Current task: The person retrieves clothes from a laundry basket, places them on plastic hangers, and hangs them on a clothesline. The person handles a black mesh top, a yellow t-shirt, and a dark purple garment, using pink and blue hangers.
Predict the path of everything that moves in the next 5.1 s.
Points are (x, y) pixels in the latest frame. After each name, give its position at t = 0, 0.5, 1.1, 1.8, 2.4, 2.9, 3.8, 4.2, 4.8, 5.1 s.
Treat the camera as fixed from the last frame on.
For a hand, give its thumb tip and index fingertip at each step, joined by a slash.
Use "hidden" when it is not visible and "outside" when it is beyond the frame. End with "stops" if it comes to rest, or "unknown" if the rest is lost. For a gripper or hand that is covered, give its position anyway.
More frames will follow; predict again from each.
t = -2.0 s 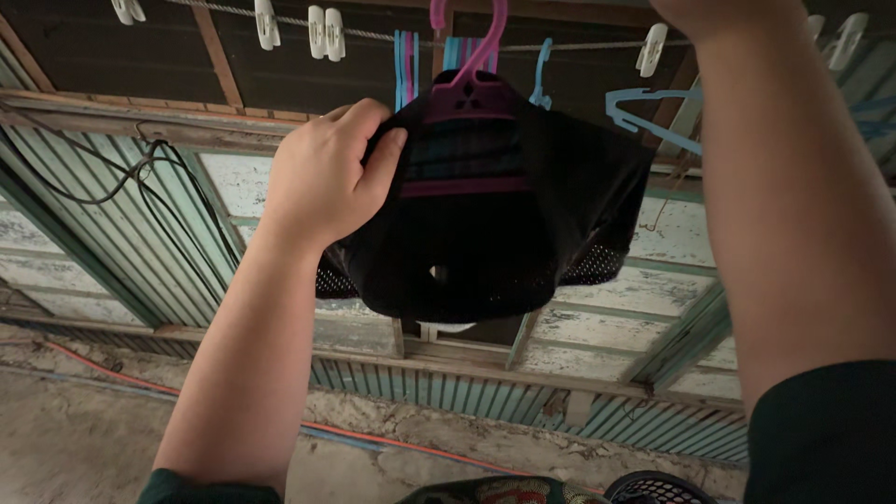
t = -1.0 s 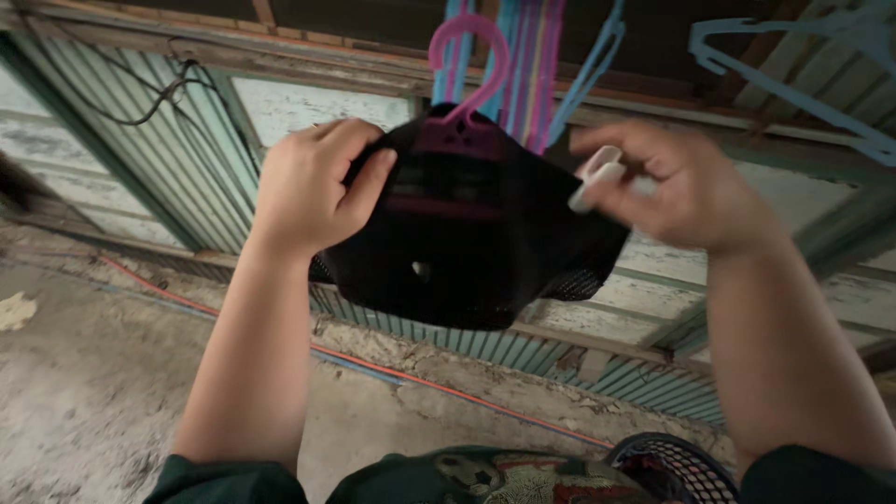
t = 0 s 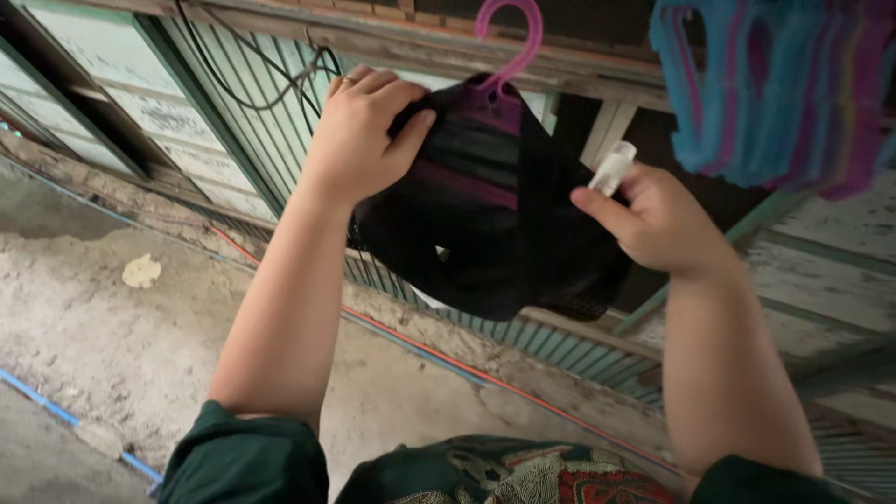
black mesh top: (490, 224) (471, 87) (337, 93) (381, 84) stops
pink plastic hanger: (493, 106) (460, 41) (333, 33) hidden hidden hidden hidden hidden hidden hidden
white clothespin: (612, 168) (547, 24) (380, 30) hidden hidden hidden hidden hidden hidden hidden
left hand: (428, 115)/(419, 83) (416, 193)/(407, 148) (407, 201)/(400, 161) (514, 311)/(522, 260) outside outside outside outside outside outside
right hand: (577, 197)/(589, 208) (512, 48)/(530, 51) (375, 63)/(401, 42) (531, 271)/(545, 236) outside outside outside outside outside outside

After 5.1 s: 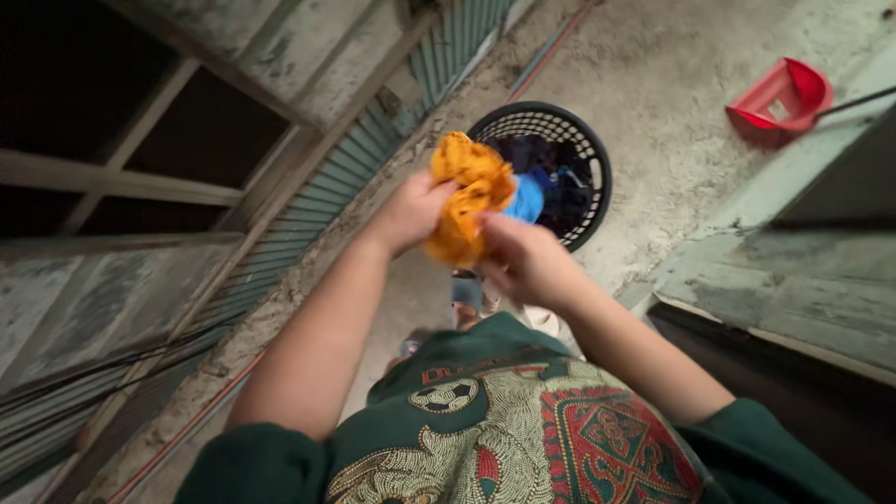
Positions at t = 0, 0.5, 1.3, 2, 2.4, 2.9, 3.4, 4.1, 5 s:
yellow t-shirt with printed front: (472, 193) (381, 150) (296, 154) (318, 167) (292, 200) (296, 209) (303, 209) (283, 230) (272, 221)
left hand: (458, 182)/(474, 172) (312, 85)/(318, 66) (307, 213)/(301, 190) (292, 248)/(266, 246) (220, 283)/(218, 271) (192, 298)/(181, 305) (224, 296)/(227, 285) (237, 320)/(221, 320) (225, 368)/(217, 366)
right hand: (482, 261)/(482, 239) (497, 99)/(504, 105) (364, 30)/(364, 14) (341, 44)/(336, 41) (390, 90)/(372, 72) (369, 84)/(357, 102) (338, 59)/(328, 67) (378, 61)/(369, 65) (364, 43)/(358, 36)

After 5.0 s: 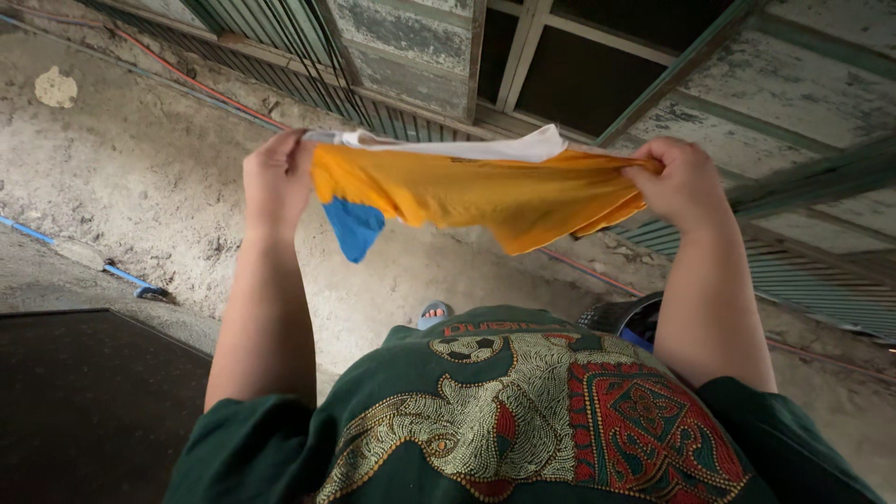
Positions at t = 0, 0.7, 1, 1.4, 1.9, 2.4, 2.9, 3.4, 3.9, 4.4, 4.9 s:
yellow t-shirt with printed front: (469, 185) (457, 226) (480, 228) (463, 211) (457, 215) (452, 177) (437, 169) (495, 227) (507, 200) (460, 203) (485, 182)
left hand: (307, 139)/(306, 130) (336, 224)/(347, 192) (329, 183)/(323, 184) (332, 224)/(319, 215) (331, 258)/(336, 233) (321, 219)/(308, 211) (294, 218)/(293, 209) (407, 233)/(397, 185) (489, 126)/(498, 100) (501, 132)/(504, 97) (460, 88)/(439, 94)
right hand: (628, 170)/(633, 162) (642, 194)/(629, 173) (645, 184)/(624, 171) (629, 230)/(606, 222) (628, 210)/(607, 205) (627, 218)/(617, 212) (631, 193)/(615, 187) (580, 131)/(556, 125) (515, 167)/(544, 154) (482, 191)/(492, 181) (517, 159)/(511, 159)

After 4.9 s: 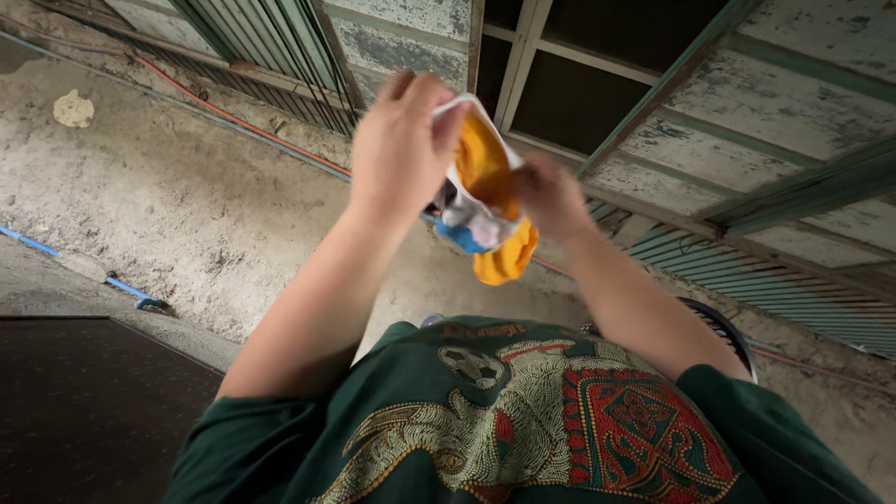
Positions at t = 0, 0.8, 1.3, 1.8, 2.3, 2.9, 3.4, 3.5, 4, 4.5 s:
yellow t-shirt with printed front: (483, 196) (481, 201) (465, 204) (438, 211) (455, 210) (448, 193) (441, 203) (442, 208) (461, 233) (473, 218)
blue plastic hanger: hidden hidden hidden outside outside (678, 81) (512, 152) (499, 164) (491, 172) (498, 149)
left hand: (460, 105)/(439, 111) (403, 174)/(436, 144) (373, 156)/(414, 138) (453, 150)/(477, 124) (448, 151)/(476, 114) (441, 110)/(477, 63) (424, 133)/(455, 87) (407, 143)/(442, 100) (368, 175)/(410, 150) (408, 168)/(452, 136)
right hand: (515, 174)/(510, 174) (556, 182)/(566, 127) (570, 170)/(535, 148) outside outside (611, 154)/(604, 152) (521, 196)/(521, 177) (533, 204)/(542, 181) (572, 213)/(570, 183) (572, 179)/(562, 159)

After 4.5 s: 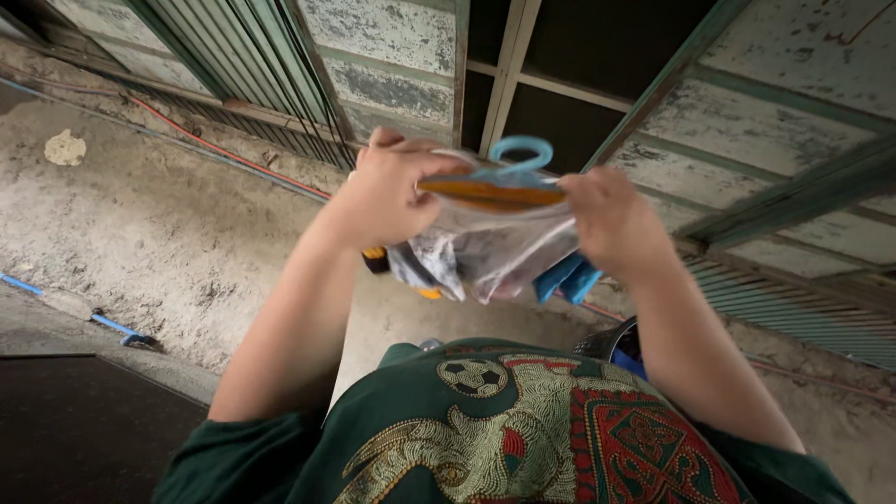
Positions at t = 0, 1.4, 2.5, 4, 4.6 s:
yellow t-shirt with printed front: (483, 241) (500, 241) (461, 233) (477, 239) (384, 169)
blue plastic hanger: (507, 175) (519, 162) (431, 149) (451, 111) outside
left hand: (421, 193)/(463, 163) (442, 182)/(423, 157) (369, 164)/(346, 155) (372, 155)/(373, 140) outside
right hand: (579, 202)/(568, 183) (604, 178)/(596, 164) (620, 183)/(620, 168) (519, 189)/(508, 182) (326, 79)/(333, 2)

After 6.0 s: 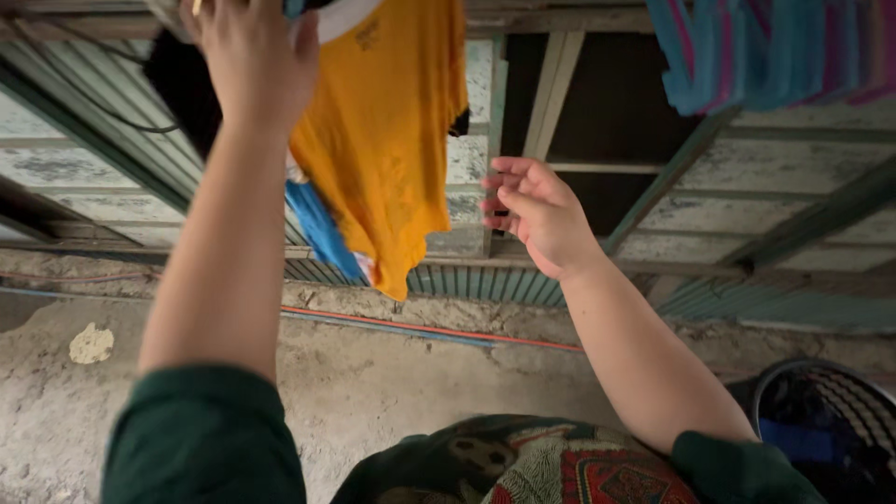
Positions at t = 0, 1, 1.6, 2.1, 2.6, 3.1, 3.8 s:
dark purple garment: hidden (845, 437) (845, 437) (845, 437) (858, 464) (784, 404) (707, 309)
right hand: (507, 191)/(498, 167) (785, 477)/(789, 462) (781, 486)/(787, 478) (803, 427)/(847, 429) (895, 484)/(882, 484) (889, 427)/outside (775, 259)/(770, 238)

